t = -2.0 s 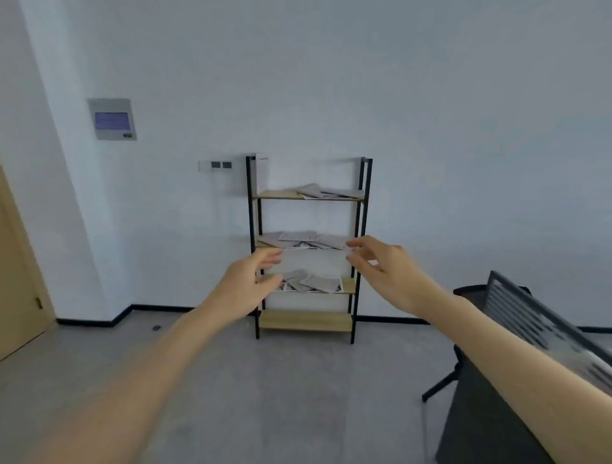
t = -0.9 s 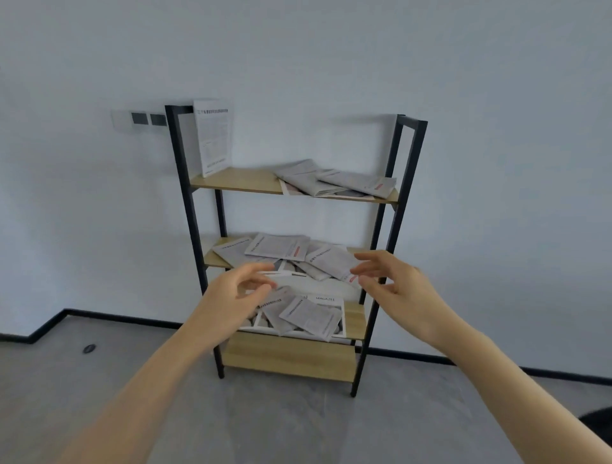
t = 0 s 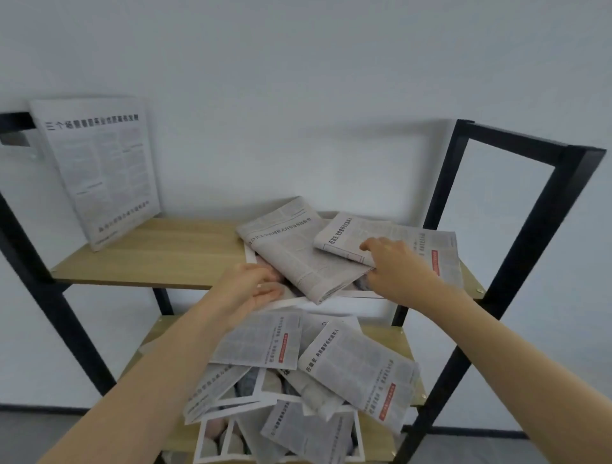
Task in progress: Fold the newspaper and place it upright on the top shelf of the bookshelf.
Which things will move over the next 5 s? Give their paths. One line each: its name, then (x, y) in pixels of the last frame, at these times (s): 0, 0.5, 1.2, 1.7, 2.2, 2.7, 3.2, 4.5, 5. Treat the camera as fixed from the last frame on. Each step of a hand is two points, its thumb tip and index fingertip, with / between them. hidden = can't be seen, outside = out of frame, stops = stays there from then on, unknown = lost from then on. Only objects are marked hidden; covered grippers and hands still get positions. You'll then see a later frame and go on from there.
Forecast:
folded newspaper: (298, 249) (305, 250) (235, 153) (153, 156) (117, 172) (107, 169) (100, 174) (71, 179) (78, 186)
folded newspaper: (392, 247) (394, 241) (307, 161) (220, 143) (183, 163) (164, 172) (156, 175) (129, 174) (132, 177)
left hand: (277, 282)/(280, 278) (288, 251)/(286, 240) (231, 157)/(216, 130) (145, 167)/(131, 143) (106, 183)/(90, 167) (99, 176)/(64, 155) (67, 143)/(57, 99) (54, 106)/(41, 96) (45, 94)/(39, 79)
right hand: (370, 270)/(360, 246) (375, 252)/(368, 246) (318, 151)/(309, 144) (221, 139)/(214, 121) (173, 157)/(167, 144) (149, 162)/(142, 147) (136, 159)/(127, 142) (68, 220)/(109, 158) (114, 194)/(122, 165)

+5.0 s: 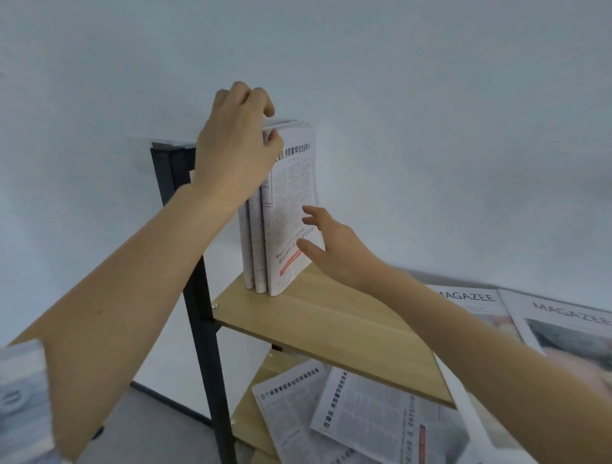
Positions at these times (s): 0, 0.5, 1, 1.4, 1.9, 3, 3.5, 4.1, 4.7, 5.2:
folded newspaper: (292, 411) (292, 411) (292, 411) (292, 411) (304, 431) outside (304, 269) (339, 200) (307, 212) (294, 207)
folded newspaper: (373, 416) (373, 416) (373, 416) (373, 416) (379, 403) outside (512, 231) (419, 198) (347, 201) (336, 203)
left hand: (269, 126)/(265, 109) (301, 305)/(304, 290) (297, 463)/(298, 449) (294, 458)/(294, 454) (303, 429)/(295, 425) outside (362, 368)/(357, 332) (334, 229)/(329, 218) (306, 230)/(296, 220) (294, 198)/(278, 153)
right hand: (299, 239)/(306, 204) (384, 341)/(371, 306) outside/(352, 433) (362, 443)/(360, 421) (376, 457)/(353, 410) outside (555, 320)/(553, 224) (439, 232)/(436, 178) (357, 242)/(352, 199) (348, 235)/(347, 194)

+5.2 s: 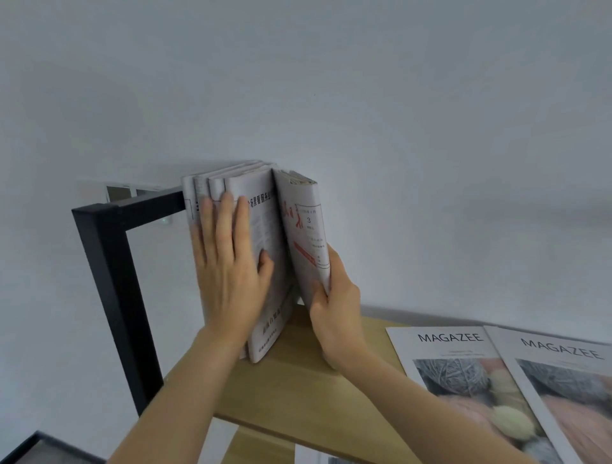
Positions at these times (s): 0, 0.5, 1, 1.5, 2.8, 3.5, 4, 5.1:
folded newspaper: (260, 254) (251, 277) (245, 271) (246, 292) (256, 237) stops
folded newspaper: (305, 249) (276, 242) (276, 253) (271, 257) (258, 216) stops
left hand: (259, 246)/(236, 200) (264, 177)/(264, 172) (255, 187)/(247, 186) (260, 209)/(240, 175) outside outside outside unknown
right hand: (320, 284)/(316, 239) (267, 274)/(271, 230) (241, 330)/(283, 254) (244, 319)/(279, 263) outside outside outside outside

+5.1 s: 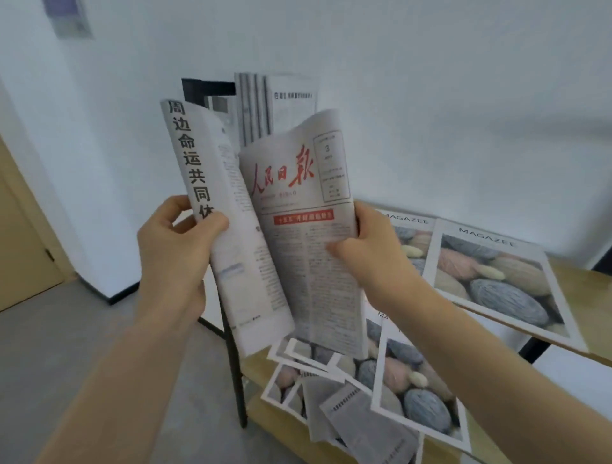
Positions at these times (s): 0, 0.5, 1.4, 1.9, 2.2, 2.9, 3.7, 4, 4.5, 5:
folded newspaper: (229, 230) (296, 115) (296, 156) (297, 149) (293, 149) (282, 151) (283, 165) stops
folded newspaper: (308, 234) (370, 128) (349, 159) (346, 161) (330, 159) (314, 161) stops
left hand: (224, 214)/(216, 200) (287, 110)/(285, 83) (280, 151)/(271, 152) (285, 122)/(273, 88) (281, 82)/(281, 62) (285, 85)/(274, 81) (286, 84)/(278, 83) (283, 89)/(281, 72) (274, 241)/(280, 231) (280, 381)/(283, 376)
right hand: (335, 245)/(322, 216) (385, 135)/(379, 113) (349, 156)/(343, 134) (344, 156)/(337, 135) (322, 155)/(319, 131) (267, 190)/(303, 147) (288, 171)/(311, 156) (313, 165)/(319, 151) (311, 244)/(308, 227) (318, 381)/(315, 372)

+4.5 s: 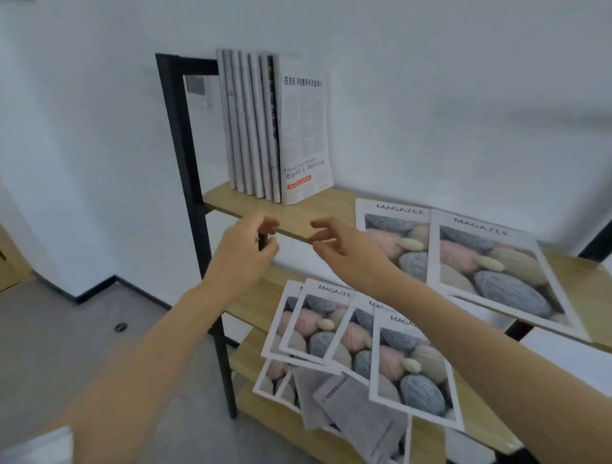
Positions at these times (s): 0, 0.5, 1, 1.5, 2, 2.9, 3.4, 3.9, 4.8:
folded newspaper: (311, 397) (311, 397) (311, 397) (300, 395) (287, 394) outside (217, 131) (322, 46) (286, 95)
folded newspaper: (361, 416) (361, 416) (361, 416) (362, 404) (337, 395) (262, 359) (331, 173) (384, 109) (329, 134)
left hand: (274, 237)/(281, 225) (280, 379)/(282, 373) (293, 404)/(293, 399) (307, 392)/(306, 389) (301, 398)/(295, 390) (187, 396)/(178, 374) (242, 201)/(235, 173) (311, 133)/(310, 113) (296, 154)/(276, 117)
right hand: (317, 239)/(311, 221) (320, 377)/(315, 367) (332, 410)/(336, 403) (343, 430)/(339, 400) (343, 409)/(337, 386) (280, 366)/(262, 329) (359, 190)/(342, 145) (399, 125)/(399, 86) (333, 146)/(331, 115)

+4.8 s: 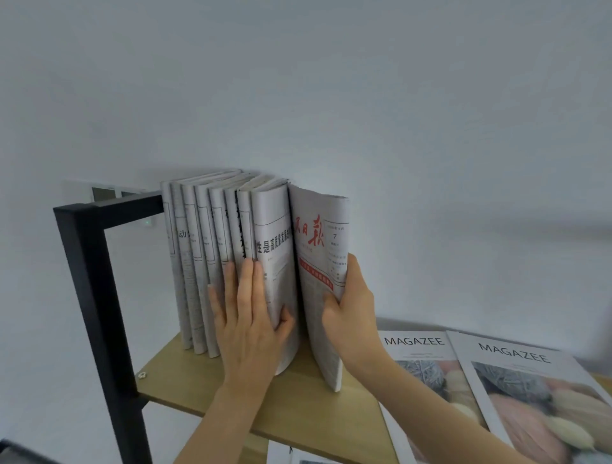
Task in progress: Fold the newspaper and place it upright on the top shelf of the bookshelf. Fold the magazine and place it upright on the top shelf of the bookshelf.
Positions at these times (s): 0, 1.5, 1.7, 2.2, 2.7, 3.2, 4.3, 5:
folded newspaper: (275, 268) (252, 282) (255, 286) (300, 308) (300, 308) (300, 308) (300, 308) hidden
folded newspaper: (322, 277) (291, 265) (290, 268) (301, 273) stops
magazine with yarn cover: (426, 378) (426, 378) (426, 378) (426, 378) (426, 378) (427, 415) (580, 307) (595, 332)
magazine with yarn cover: (535, 402) (535, 402) (535, 402) (535, 402) (535, 402) (547, 422) outside outside
left hand: (278, 302)/(249, 263) (278, 211)/(263, 196) (272, 206)/(258, 191) (299, 205)/(286, 175) (405, 358)/(385, 328) (409, 387)/(400, 381) outside/(611, 293) outside
right hand: (333, 297)/(324, 256) (249, 346)/(297, 270) (251, 346)/(296, 275) (325, 328)/(332, 290) (473, 367)/(460, 348) (483, 434)/(497, 412) outside outside

